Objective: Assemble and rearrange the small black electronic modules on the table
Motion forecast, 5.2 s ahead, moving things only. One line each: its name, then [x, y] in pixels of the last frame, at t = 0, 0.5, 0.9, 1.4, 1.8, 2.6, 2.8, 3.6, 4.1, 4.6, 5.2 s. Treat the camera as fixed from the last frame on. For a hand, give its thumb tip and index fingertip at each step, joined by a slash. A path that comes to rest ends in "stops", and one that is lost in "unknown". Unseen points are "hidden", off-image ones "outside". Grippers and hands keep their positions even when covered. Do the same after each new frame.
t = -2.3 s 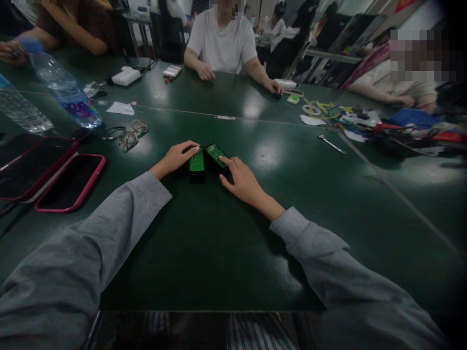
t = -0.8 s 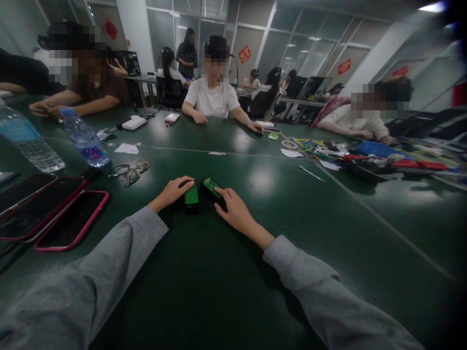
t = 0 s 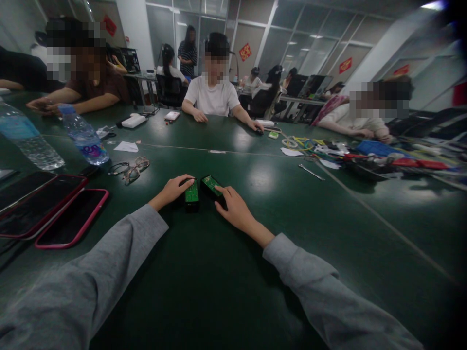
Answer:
black module with green circuit board: [212, 188] [212, 187] [212, 187] [212, 187] [212, 187] [218, 187] [217, 185] [218, 186] [282, 208] [279, 199] [219, 185]
right hand: [217, 203]/[216, 187] [217, 203]/[215, 188] [217, 203]/[215, 187] [217, 203]/[215, 187] [218, 203]/[216, 188] [221, 199]/[222, 184] [223, 199]/[220, 185] [220, 199]/[222, 185] [286, 221]/[287, 207] [280, 209]/[283, 198] [226, 197]/[221, 184]

